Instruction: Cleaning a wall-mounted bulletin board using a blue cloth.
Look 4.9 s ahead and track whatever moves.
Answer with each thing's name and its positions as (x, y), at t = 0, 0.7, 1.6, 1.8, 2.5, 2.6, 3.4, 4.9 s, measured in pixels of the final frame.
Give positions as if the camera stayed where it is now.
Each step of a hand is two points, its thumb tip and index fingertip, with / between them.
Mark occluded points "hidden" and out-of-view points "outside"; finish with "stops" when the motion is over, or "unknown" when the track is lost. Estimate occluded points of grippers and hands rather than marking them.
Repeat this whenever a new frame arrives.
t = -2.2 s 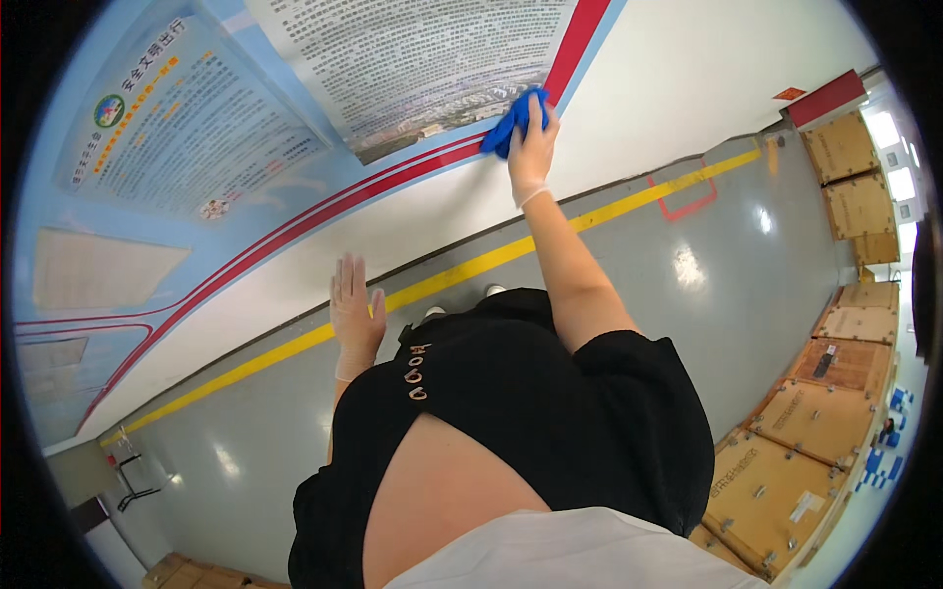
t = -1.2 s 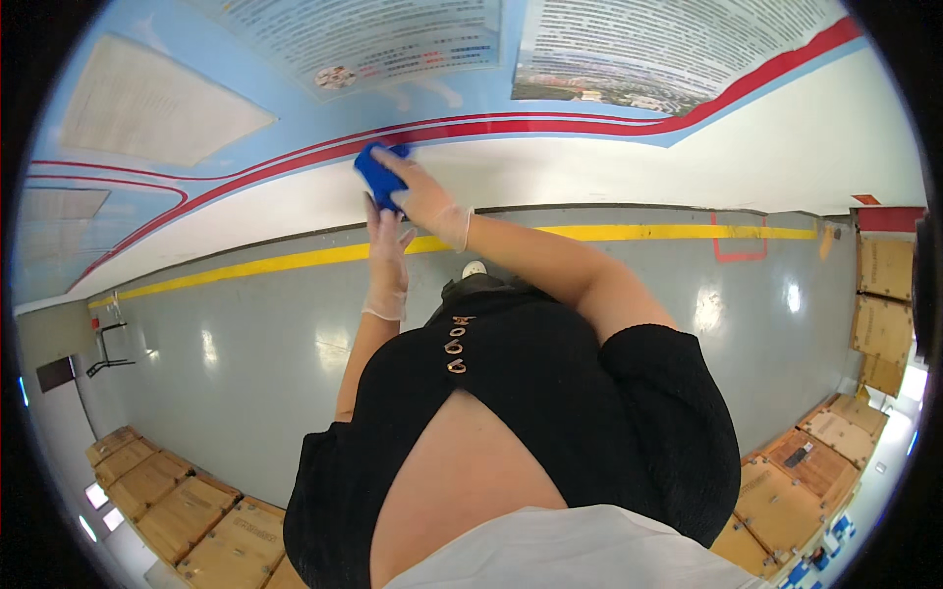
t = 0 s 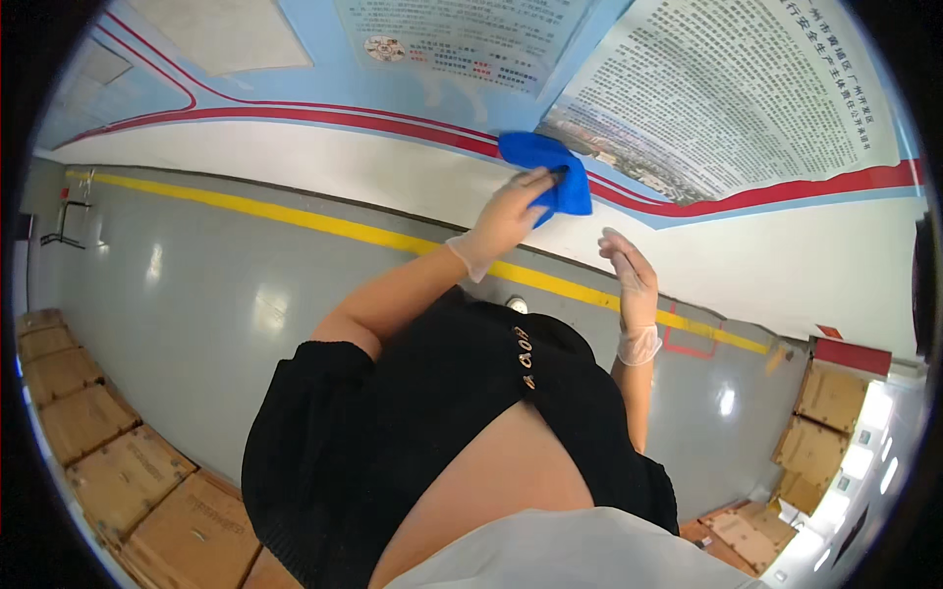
blue cloth: (551, 169) (413, 97) outside (531, 69) outside outside outside outside
left hand: (531, 189)/(526, 154) (454, 102)/(420, 88) outside (572, 97)/(594, 76) unknown
right hand: (614, 257)/(608, 236) (637, 267)/(628, 249) (645, 287)/(637, 269) (644, 291)/(636, 274) (618, 273)/(609, 258) (613, 273)/(604, 258) (573, 267)/(566, 248) (541, 260)/(533, 241)

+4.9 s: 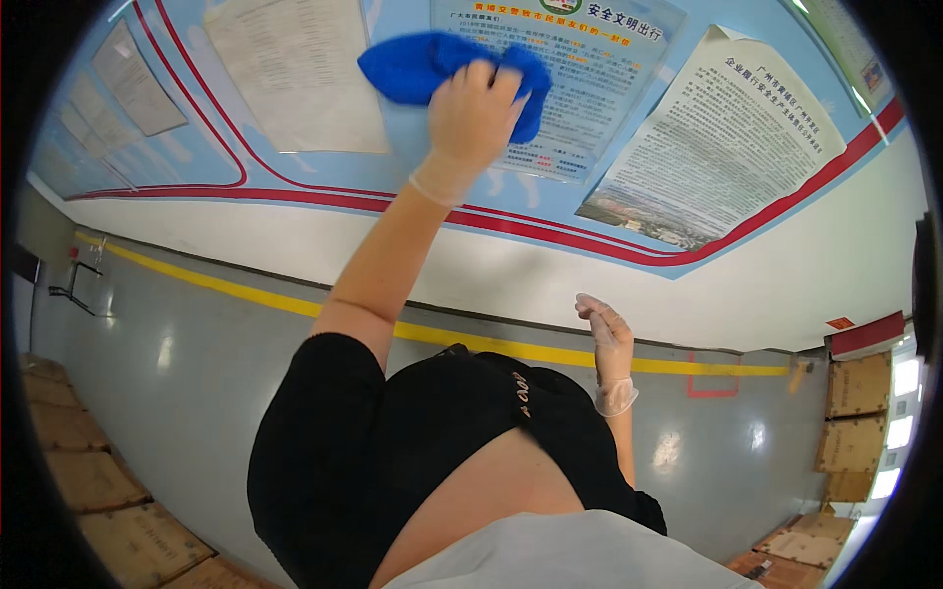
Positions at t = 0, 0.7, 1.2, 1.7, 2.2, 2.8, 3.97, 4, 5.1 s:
blue cloth: (454, 74) (371, 2) (421, 131) outside outside (733, 207) hidden hidden hidden
left hand: (523, 98)/(512, 80) outside (398, 119)/(379, 116) outside (767, 1)/outside (735, 196)/(735, 165) (455, 245)/(468, 240) (453, 247)/(466, 243) (429, 277)/(445, 275)
right hand: (591, 316)/(582, 302) (575, 303)/(563, 291) (612, 299)/(601, 287) (650, 302)/(643, 289) (673, 321)/(667, 307) (711, 209)/(725, 165) unknown

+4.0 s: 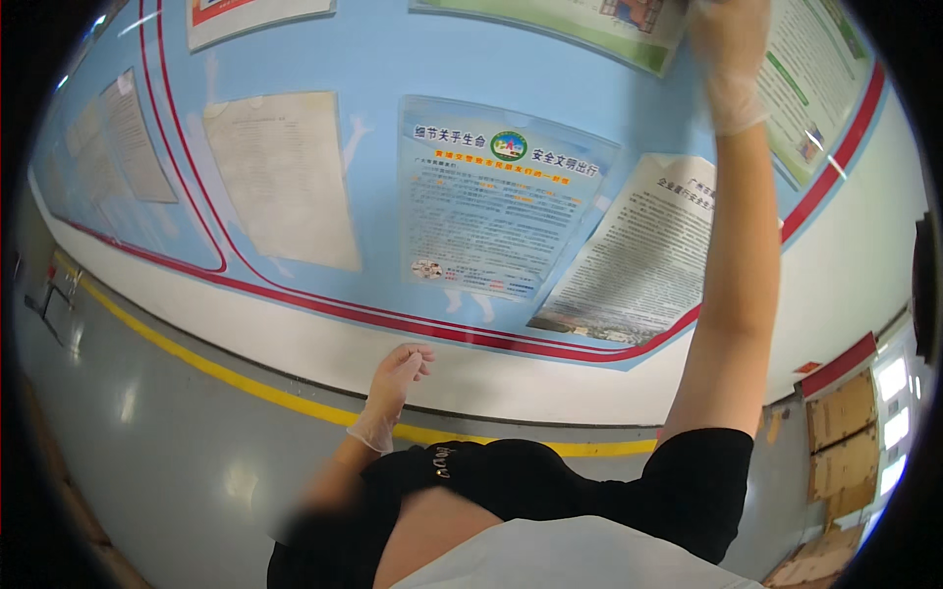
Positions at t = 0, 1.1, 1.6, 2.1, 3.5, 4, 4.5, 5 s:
blue cloth: hidden outside hidden hidden hidden (377, 127) (391, 315) (352, 349)
left hand: (413, 361)/(425, 357) (392, 387)/(407, 385) (388, 399)/(401, 397) (384, 412)/(397, 407) (311, 384)/(323, 383) (357, 386)/(368, 389) (356, 391)/(368, 396) (361, 375)/(343, 346)

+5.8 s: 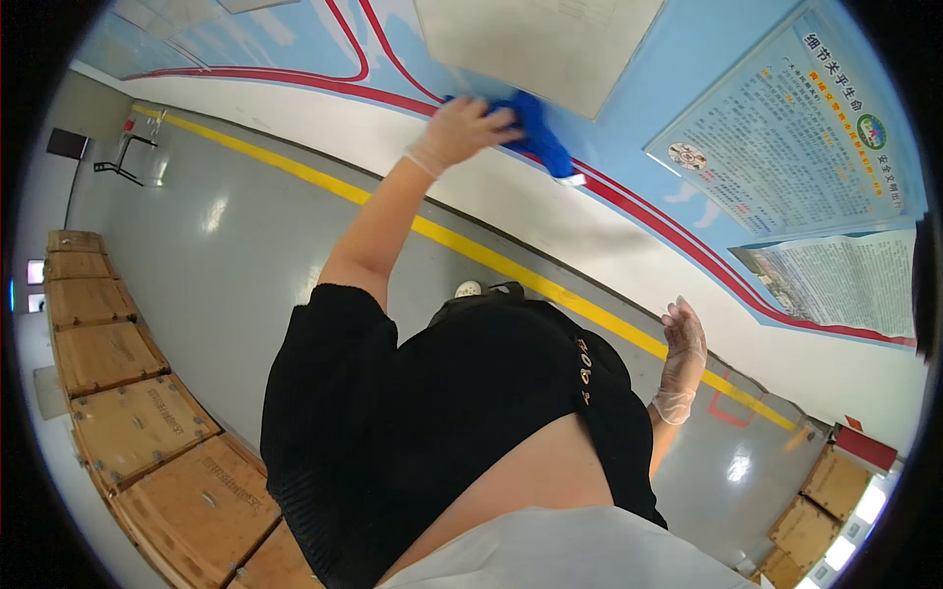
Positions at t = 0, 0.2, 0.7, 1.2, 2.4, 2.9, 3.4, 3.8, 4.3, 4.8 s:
blue cloth: (523, 127) (421, 85) (378, 79) (399, 26) hidden (333, 71) outside outside outside outside
left hand: (492, 132)/(518, 132) (395, 105)/(412, 89) (352, 58)/(362, 58) (409, 23)/(390, 16) unknown
right hand: (691, 317)/(681, 301) (666, 308)/(655, 292) (656, 304)/(644, 288) (651, 285)/(637, 270) (663, 299)/(653, 283) (614, 275)/(601, 260) (593, 283)/(582, 267) (582, 271)/(569, 256) (572, 264)/(560, 249) (567, 266)/(555, 254)

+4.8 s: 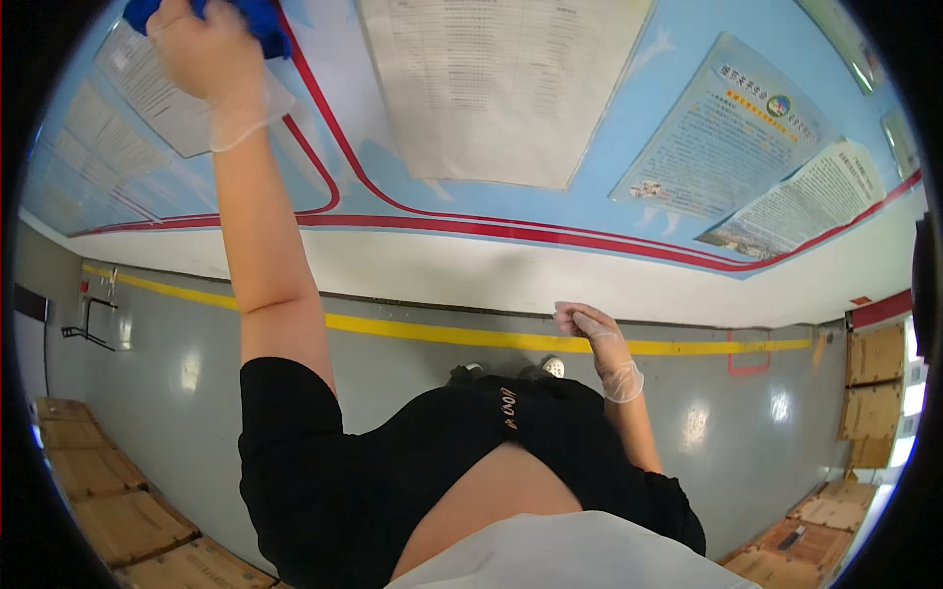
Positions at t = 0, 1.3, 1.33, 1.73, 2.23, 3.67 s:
blue cloth: (233, 18) (366, 160) (376, 179) (593, 317) (683, 228) outside
left hand: outside (380, 144)/(387, 134) (392, 163)/(401, 157) (585, 310)/(584, 305) (494, 343)/(496, 336) (383, 282)/(397, 288)
right hand: (575, 315)/(560, 309) (629, 341)/(615, 334) (626, 343)/(612, 337) (601, 322)/(605, 293) (677, 229)/(692, 225) outside

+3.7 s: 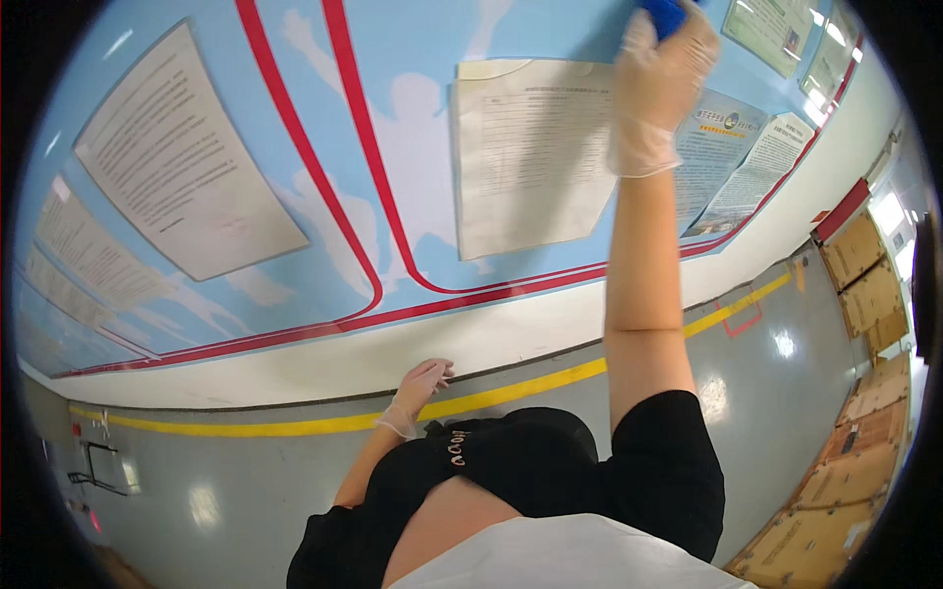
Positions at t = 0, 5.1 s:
left hand: (439, 366)/(450, 367) (421, 446)/(422, 443)
right hand: (652, 26)/outside (252, 99)/(230, 105)

